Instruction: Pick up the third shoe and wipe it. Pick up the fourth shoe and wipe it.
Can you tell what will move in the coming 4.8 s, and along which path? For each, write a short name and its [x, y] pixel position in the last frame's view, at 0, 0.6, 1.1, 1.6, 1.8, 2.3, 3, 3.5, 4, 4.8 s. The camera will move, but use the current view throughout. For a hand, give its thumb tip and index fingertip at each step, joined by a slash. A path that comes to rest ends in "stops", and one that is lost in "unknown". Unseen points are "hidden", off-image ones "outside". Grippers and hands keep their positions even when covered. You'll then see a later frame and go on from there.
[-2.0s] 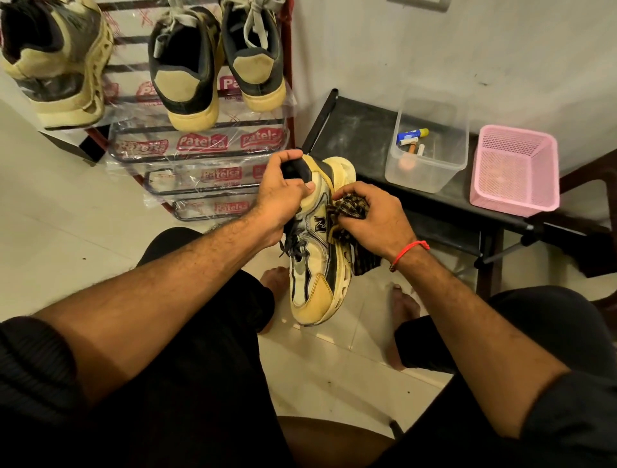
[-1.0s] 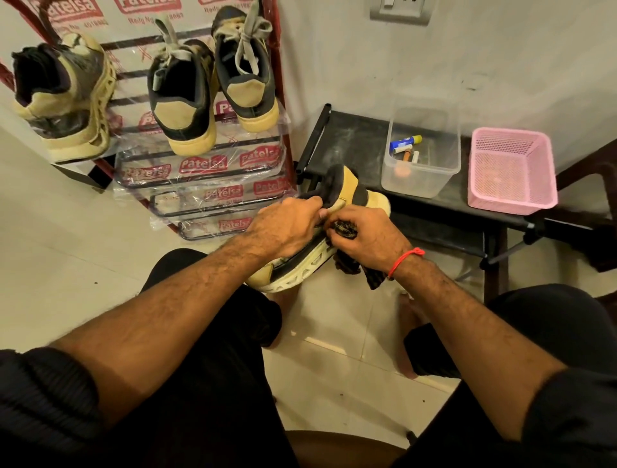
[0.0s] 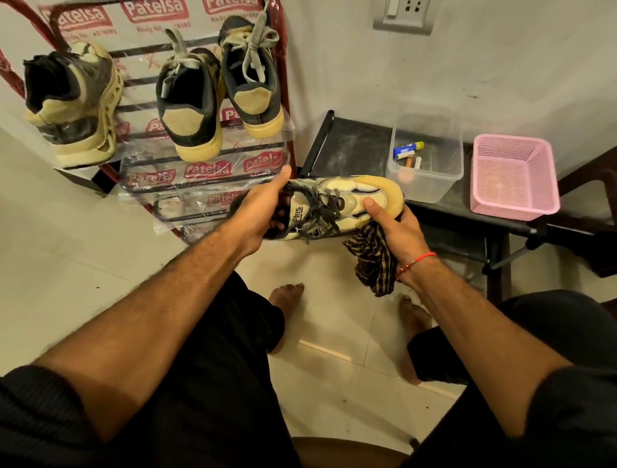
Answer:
cream and black sneaker: [323, 206] [320, 204] [321, 205] [330, 206] [327, 210] [285, 177] [80, 96] [137, 82] [131, 101] [130, 103]
cream and grey sneaker: [75, 105] [75, 105] [75, 105] [75, 105] [75, 105] [75, 105] [75, 105] [75, 105] [75, 105] [87, 113]
black and tan checked cloth: [373, 256] [403, 199] [356, 197] [391, 177] [346, 210] [383, 178] [263, 150] [255, 138] [253, 145] [211, 153]
left hand: [297, 171]/[303, 197] [320, 192]/[329, 195] [335, 192]/[340, 190] [322, 176]/[341, 188] [323, 171]/[345, 190] [271, 149]/[284, 154] [39, 34]/[55, 54] [122, 16]/[133, 7] [125, 37]/[128, 56] [67, 104]/[59, 99]
right hand: [365, 201]/[373, 197] [404, 157]/[425, 148] [369, 197]/[369, 175] [381, 194]/[378, 169] [366, 193]/[364, 171] [388, 156]/[378, 154] [269, 157]/[276, 101] [260, 149]/[274, 93] [256, 152]/[267, 100] [220, 162]/[223, 99]

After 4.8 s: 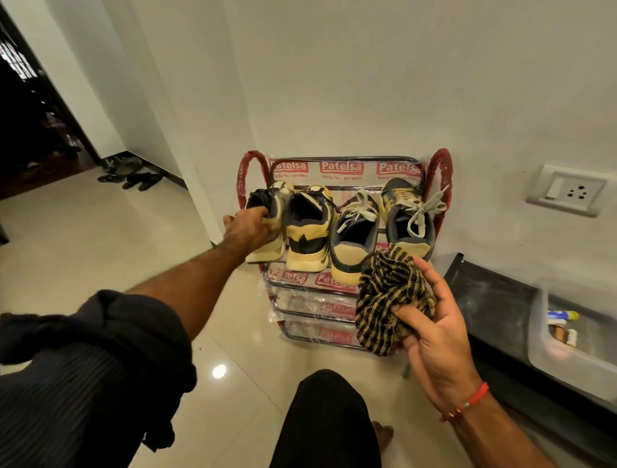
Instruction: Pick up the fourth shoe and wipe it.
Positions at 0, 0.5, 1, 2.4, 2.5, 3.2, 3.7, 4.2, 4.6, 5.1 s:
cream and grey sneaker: [268, 222] [239, 177] [420, 255] [478, 375] [475, 381] [480, 406] [484, 418] [474, 417] [487, 411] [475, 373]
black and tan checked cloth: [390, 299] [418, 310] [595, 349] [507, 388] [519, 410] [528, 442] [513, 399] [508, 415] [581, 386] [499, 402]
left hand: [272, 223]/[268, 218] [239, 154]/[223, 140] [461, 228]/[459, 217] [497, 359]/[497, 367] [502, 364]/[500, 373] [500, 372]/[509, 389] [488, 358]/[499, 374] [486, 359]/[499, 381] [487, 360]/[494, 376] [457, 329]/[464, 333]
right hand: [396, 309]/[413, 260] [423, 322]/[443, 269] outside [521, 424]/[515, 380] [523, 420]/[516, 382] [518, 409]/[511, 397] [520, 421]/[507, 382] [517, 433]/[497, 398] [562, 388]/[561, 360] [503, 412]/[504, 388]

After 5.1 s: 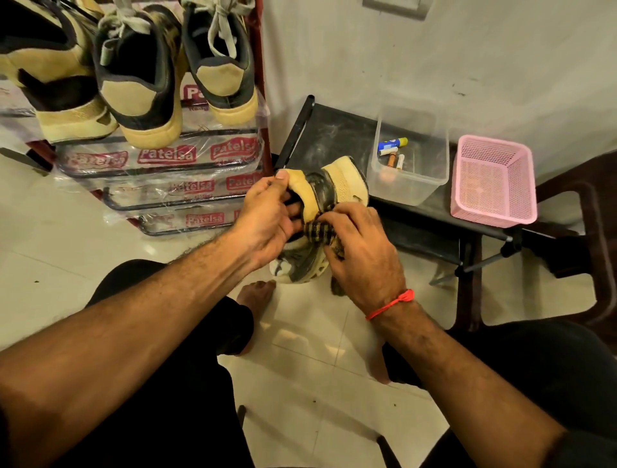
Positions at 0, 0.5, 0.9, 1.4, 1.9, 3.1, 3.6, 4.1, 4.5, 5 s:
cream and grey sneaker: [316, 214] [317, 207] [324, 216] [326, 224] [333, 240] [308, 194] [300, 185] [318, 186] [318, 231] [293, 220]
black and tan checked cloth: [323, 234] [308, 235] [326, 216] [343, 195] [339, 203] [319, 245] [339, 234] [347, 215] [365, 200] [310, 236]
left hand: [284, 174]/[297, 177] [293, 180]/[302, 183] [310, 186]/[317, 191] [317, 186]/[320, 189] [325, 211]/[337, 212] [275, 161]/[284, 160] [331, 191]/[321, 176] [322, 171]/[304, 165] [340, 202]/[303, 173] [274, 147]/[264, 158]
right hand: [326, 242]/[328, 220] [323, 236]/[316, 212] [335, 231]/[328, 206] [351, 195]/[348, 173] [341, 211]/[338, 191] [327, 252]/[322, 226] [343, 216]/[340, 198] [354, 202]/[349, 180] [363, 181]/[369, 159] [318, 241]/[306, 215]

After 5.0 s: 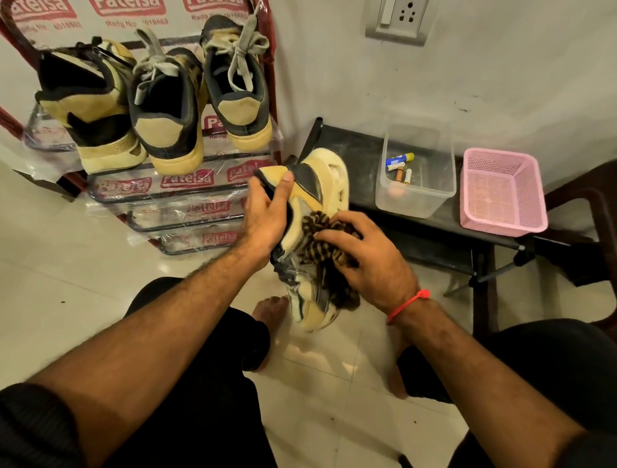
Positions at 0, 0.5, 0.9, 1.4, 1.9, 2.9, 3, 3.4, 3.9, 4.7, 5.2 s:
cream and grey sneaker: [308, 236] [312, 249] [312, 243] [315, 253] [322, 257] [315, 257] [308, 249] [315, 255] [320, 263] [310, 275] [313, 256]
black and tan checked cloth: [326, 251] [301, 266] [308, 244] [312, 240] [321, 230] [314, 208] [307, 245] [334, 207] [333, 202] [319, 231] [317, 235]
left hand: [290, 170]/[280, 180] [296, 177]/[286, 185] [278, 165]/[275, 176] [284, 170]/[283, 179] [281, 171]/[281, 181] [289, 172]/[298, 188] [278, 170]/[288, 186] [277, 168]/[289, 186] [291, 175]/[300, 197] [291, 180]/[297, 203] [269, 173]/[278, 188]
right hand: [333, 256]/[321, 231] [320, 271]/[310, 242] [317, 250]/[306, 225] [326, 220]/[317, 195] [324, 220]/[319, 197] [317, 211]/[311, 188] [315, 242]/[312, 216] [341, 195]/[339, 171] [328, 193]/[328, 174] [308, 245]/[317, 222] [323, 243]/[321, 221]

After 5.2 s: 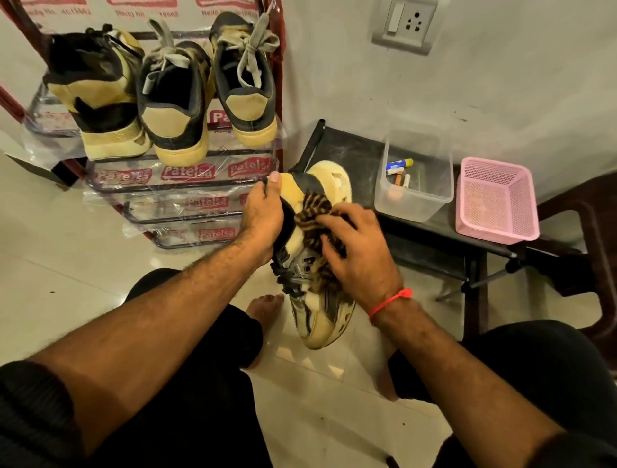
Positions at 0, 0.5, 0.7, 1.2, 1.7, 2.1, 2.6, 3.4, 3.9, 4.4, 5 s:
cream and grey sneaker: [312, 253] [314, 247] [315, 249] [328, 255] [351, 244] [333, 249] [329, 255] [320, 260] [327, 252] [320, 249] [311, 224]
black and tan checked cloth: [318, 232] [297, 273] [313, 244] [359, 225] [379, 215] [364, 217] [332, 238] [333, 240] [328, 238] [324, 274] [335, 264]
left hand: [273, 169]/[280, 185] [290, 173]/[292, 196] [297, 172]/[300, 195] [286, 173]/[295, 188] [358, 246]/[350, 223] [338, 201]/[338, 214] [317, 198]/[331, 206] [314, 197]/[326, 206] [311, 197]/[324, 205] [309, 203]/[322, 210] [282, 188]/[297, 190]
right hand: [324, 239]/[323, 218] [306, 283]/[301, 264] [321, 233]/[320, 214] [359, 205]/[362, 190] [380, 195]/[385, 183] [365, 196]/[371, 175] [335, 229]/[329, 213] [333, 231]/[326, 218] [332, 232]/[326, 212] [320, 265]/[313, 253] [323, 258]/[321, 249]

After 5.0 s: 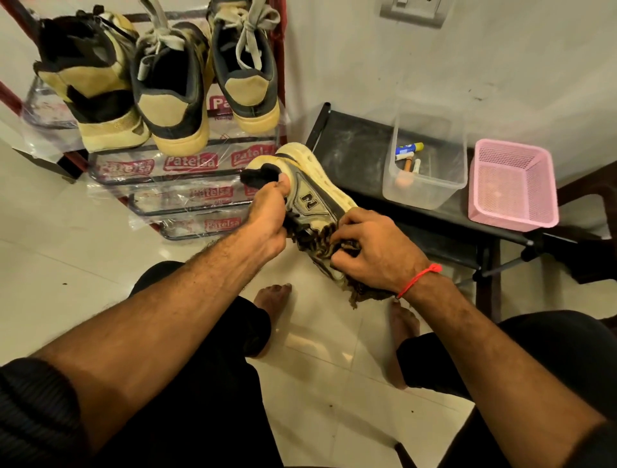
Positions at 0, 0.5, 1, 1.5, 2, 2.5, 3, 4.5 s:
cream and grey sneaker: [316, 214] [327, 209] [325, 216] [319, 216] [319, 248] [316, 246] [320, 257] [305, 275]
black and tan checked cloth: [342, 256] [379, 220] [383, 225] [354, 240] [355, 268] [346, 264] [369, 246] [374, 235]
left hand: [285, 177]/[301, 180] [317, 193]/[313, 207] [317, 184]/[309, 212] [325, 187]/[325, 206] [325, 178]/[333, 196] [328, 171]/[327, 203] [319, 169]/[332, 202] [333, 192]/[349, 213]
right hand: [330, 250]/[327, 241] [383, 202]/[379, 187] [389, 196]/[388, 185] [352, 216]/[344, 200] [344, 253]/[333, 243] [335, 261]/[322, 253] [361, 223]/[351, 213] [369, 210]/[364, 199]

